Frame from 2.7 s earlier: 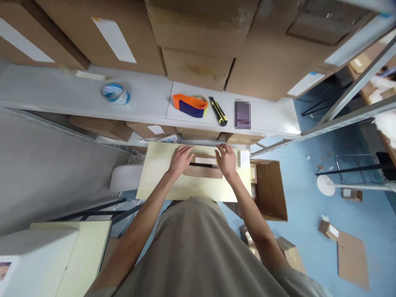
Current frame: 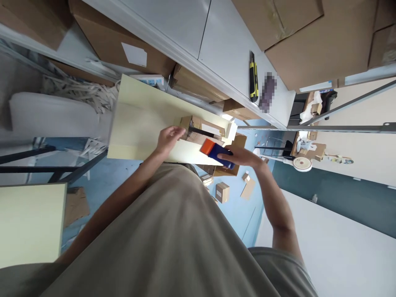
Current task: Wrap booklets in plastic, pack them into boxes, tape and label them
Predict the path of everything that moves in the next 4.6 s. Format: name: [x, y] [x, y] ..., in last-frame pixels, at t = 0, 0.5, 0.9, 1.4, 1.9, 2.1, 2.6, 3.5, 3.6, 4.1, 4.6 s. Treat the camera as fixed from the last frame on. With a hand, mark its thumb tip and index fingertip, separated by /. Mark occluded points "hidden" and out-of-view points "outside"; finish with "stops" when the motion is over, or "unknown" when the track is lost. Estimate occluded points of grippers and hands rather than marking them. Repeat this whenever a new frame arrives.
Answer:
small brown cardboard box: [203, 131] [203, 131] [195, 130] [204, 137] [205, 137] [207, 136] [211, 136] [209, 136] [210, 134] [232, 145] [232, 145]
orange and blue tape dispenser: [217, 153] [212, 131] [208, 131] [206, 130] [215, 134] [227, 138] [240, 145] [224, 144] [223, 142] [238, 87] [222, 53]
left hand: [188, 132]/[184, 134] [183, 124]/[180, 127] [185, 125]/[184, 128] [193, 137]/[194, 117] [192, 135]/[195, 121] [193, 136]/[194, 122] [194, 137]/[194, 125] [195, 136]/[194, 124] [195, 136]/[195, 124] [250, 114]/[259, 101] [208, 114]/[210, 106]
right hand: [216, 156]/[222, 159] [208, 132]/[223, 138] [203, 131]/[216, 135] [199, 131]/[212, 130] [209, 138]/[219, 137] [226, 144]/[234, 145] [243, 148]/[246, 151] [227, 147]/[227, 146] [228, 147]/[228, 147] [251, 114]/[249, 104] [249, 98]/[255, 81]

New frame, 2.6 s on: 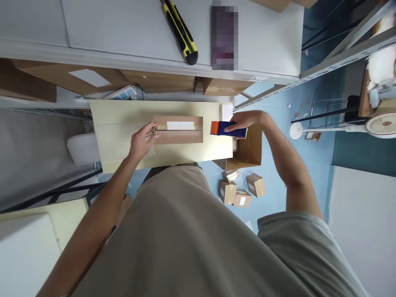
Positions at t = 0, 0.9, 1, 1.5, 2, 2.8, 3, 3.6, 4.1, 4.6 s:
orange and blue tape dispenser: [228, 130] [215, 132] [212, 131] [167, 53] [126, 19] stops
left hand: [159, 137]/[156, 123] [160, 135]/[156, 122] [160, 136]/[156, 122] [158, 83]/[159, 54] [139, 106]/[141, 95] [158, 128]/[158, 137] [157, 132]/[158, 132] [153, 140]/[154, 131] [204, 130]/[206, 126] [212, 133]/[214, 130]
right hand: [223, 132]/[233, 135] [213, 136]/[215, 135] [212, 136]/[215, 136] [172, 82]/[169, 69] [156, 59]/[153, 26] [199, 129]/[197, 135] [203, 129]/[200, 128] [208, 140]/[205, 134] [225, 115]/[225, 107] [224, 116]/[223, 104]

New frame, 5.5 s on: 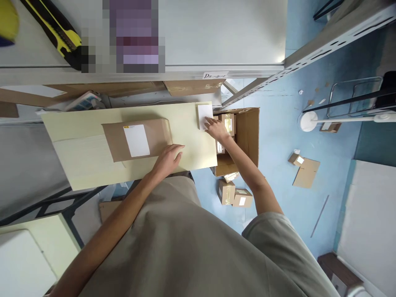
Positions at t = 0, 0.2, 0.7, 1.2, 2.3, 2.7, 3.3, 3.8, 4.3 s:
white shipping label: [205, 116] [205, 116] [205, 116] [206, 106] [205, 100] [213, 93] [182, 133] [106, 163] [16, 201]
left hand: [181, 152]/[186, 148] [181, 153]/[186, 148] [182, 152]/[186, 147] [199, 128]/[201, 113] [202, 127]/[203, 111] [205, 128]/[204, 113] [167, 147]/[169, 147] [94, 185]/[104, 182] [31, 205]/[49, 201]
right hand: [207, 130]/[203, 126] [207, 129]/[204, 127] [211, 121]/[210, 122] [209, 92]/[209, 93] [208, 92]/[207, 94] [224, 85]/[222, 89] [203, 131]/[204, 136] [129, 151]/[147, 154] [28, 202]/[47, 197]

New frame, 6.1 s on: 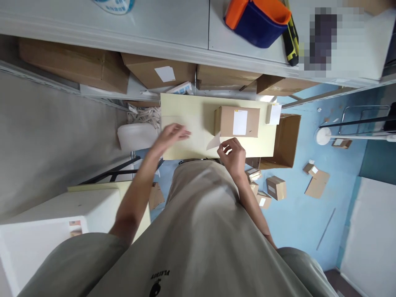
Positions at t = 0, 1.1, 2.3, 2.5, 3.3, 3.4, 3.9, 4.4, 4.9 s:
white shipping label: [214, 142] [244, 132] [239, 121] stops
right hand: [222, 147]/[221, 150] [251, 141]/[249, 144] [247, 120]/[247, 122] [246, 119]/[246, 122] [244, 121]/[245, 123] [245, 121]/[245, 123] [246, 120]/[244, 122] [243, 127]/[240, 118] [243, 132]/[240, 121]

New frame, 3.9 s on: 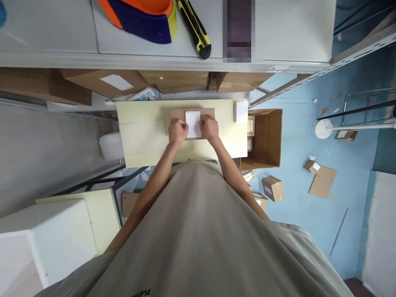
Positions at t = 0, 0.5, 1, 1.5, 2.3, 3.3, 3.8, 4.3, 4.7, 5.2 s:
small brown cardboard box: [192, 123] [192, 123] [192, 123] [192, 123] [192, 123] [210, 169] [285, 159] [278, 144] [264, 141] [266, 137]
white shipping label: [193, 124] [193, 121] [193, 123] [193, 123] [193, 123] [259, 143] [291, 153] [280, 146] [274, 142] [268, 139]
left hand: [186, 125]/[186, 127] [194, 129]/[196, 116] [193, 130]/[190, 114] [197, 143]/[192, 128] [180, 148]/[167, 135] [191, 165]/[188, 160] [272, 163]/[272, 152] [272, 144]/[277, 138] [259, 143]/[263, 138] [258, 135]/[259, 131]
right hand: [201, 121]/[201, 123] [196, 129]/[193, 119] [196, 134]/[193, 123] [195, 130]/[192, 117] [211, 145]/[216, 132] [231, 169]/[231, 164] [288, 172]/[286, 168] [274, 159]/[272, 159] [259, 154]/[258, 155] [260, 149]/[258, 152]

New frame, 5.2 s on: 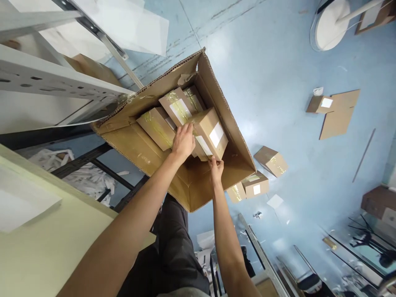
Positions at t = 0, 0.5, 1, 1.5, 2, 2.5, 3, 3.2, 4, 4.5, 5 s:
small brown cardboard box: [209, 134] [206, 129] [206, 135] [200, 114] [196, 102] [196, 102] hidden hidden hidden hidden hidden
white shipping label: [217, 134] [213, 125] [219, 133] hidden hidden hidden hidden hidden hidden hidden hidden
left hand: [193, 135]/[194, 123] [191, 128]/[187, 115] [187, 119]/[190, 109] [168, 131]/[171, 120] [190, 171]/[191, 159] outside unknown
right hand: [214, 156]/[215, 159] [222, 151]/[215, 148] [224, 154]/[214, 152] [221, 129]/[210, 131] [190, 150]/[193, 158] [199, 289]/[195, 240] unknown

